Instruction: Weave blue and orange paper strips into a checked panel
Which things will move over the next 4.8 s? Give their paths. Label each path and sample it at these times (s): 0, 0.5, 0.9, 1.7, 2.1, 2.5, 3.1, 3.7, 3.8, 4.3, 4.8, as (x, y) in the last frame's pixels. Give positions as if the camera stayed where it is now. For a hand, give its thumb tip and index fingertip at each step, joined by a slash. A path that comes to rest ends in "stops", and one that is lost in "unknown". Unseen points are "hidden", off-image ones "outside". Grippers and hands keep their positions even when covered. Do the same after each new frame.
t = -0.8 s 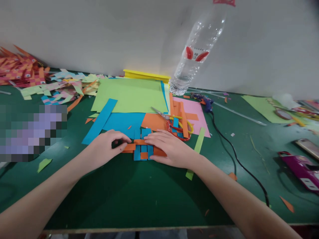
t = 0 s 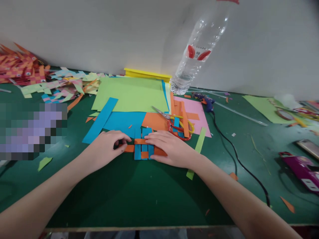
left hand: (127, 144)/(130, 144) (131, 140)/(130, 143) (135, 144)/(134, 144) (137, 146)/(135, 148) (136, 146)/(134, 147) (138, 149)/(135, 148) (137, 146)/(135, 148) (137, 146)/(136, 148) (137, 146)/(137, 148) (139, 147)/(137, 147) (139, 150)/(138, 151)

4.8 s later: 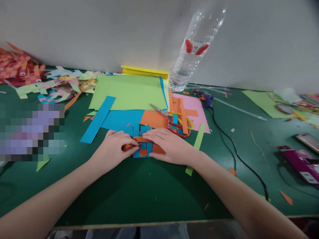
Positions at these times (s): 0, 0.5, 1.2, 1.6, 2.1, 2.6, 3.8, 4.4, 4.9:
right hand: (150, 156)/(143, 138) (151, 156)/(143, 136) (150, 155)/(143, 136) (150, 155)/(143, 135) (149, 157)/(143, 136) (149, 157)/(142, 137) (146, 162)/(141, 137) stops

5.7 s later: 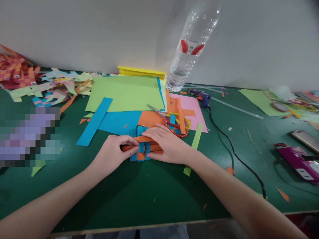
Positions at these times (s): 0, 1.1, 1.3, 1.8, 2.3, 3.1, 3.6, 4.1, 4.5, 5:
left hand: (139, 148)/(138, 147) (139, 146)/(135, 152) (135, 146)/(137, 146) (134, 151)/(131, 147) (135, 152)/(132, 150) (137, 154)/(135, 143) (135, 152)/(135, 152) stops

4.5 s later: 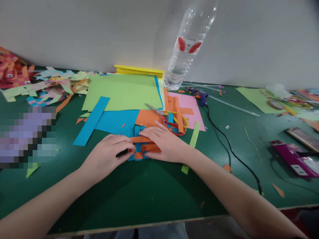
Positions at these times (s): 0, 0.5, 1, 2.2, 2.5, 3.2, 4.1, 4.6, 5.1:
left hand: (133, 152)/(134, 152) (134, 152)/(134, 153) (132, 152)/(129, 148) (133, 160)/(133, 153) (135, 159)/(133, 152) (132, 151)/(133, 142) (132, 152)/(132, 142) (132, 151)/(132, 142) (128, 140)/(130, 136)

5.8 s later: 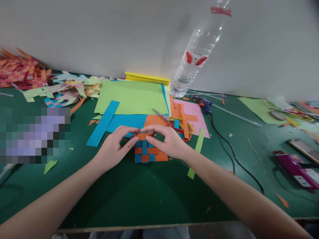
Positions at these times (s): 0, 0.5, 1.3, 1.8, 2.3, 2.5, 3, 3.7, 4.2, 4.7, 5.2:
orange paper strip: (141, 137) (134, 132) (131, 131) (132, 131) stops
left hand: (138, 137)/(139, 132) (133, 131)/(133, 129) (129, 131)/(131, 128) (130, 130)/(132, 129) (131, 131)/(132, 130) stops
right hand: (148, 137)/(141, 132) (142, 133)/(140, 128) (137, 141)/(138, 136) (137, 142)/(138, 132) (136, 142)/(138, 138) (136, 142)/(137, 133) (136, 142)/(137, 138) (136, 142)/(138, 138) (138, 140)/(138, 136) (137, 139)/(137, 138) (138, 138)/(139, 138)

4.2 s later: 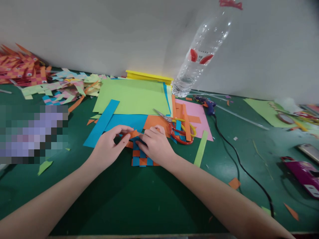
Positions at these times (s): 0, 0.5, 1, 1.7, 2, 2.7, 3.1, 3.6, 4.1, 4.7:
orange paper strip: (133, 134) (133, 134) (133, 134) (133, 134) (133, 134) (132, 133) (131, 133) (134, 144) (127, 142) (133, 149)
right hand: (137, 141)/(138, 137) (137, 140)/(137, 140) (138, 140)/(138, 139) (138, 140)/(136, 140) (140, 140)/(137, 139) (140, 140)/(136, 139) (138, 147)/(134, 142) (135, 161)/(128, 158) stops

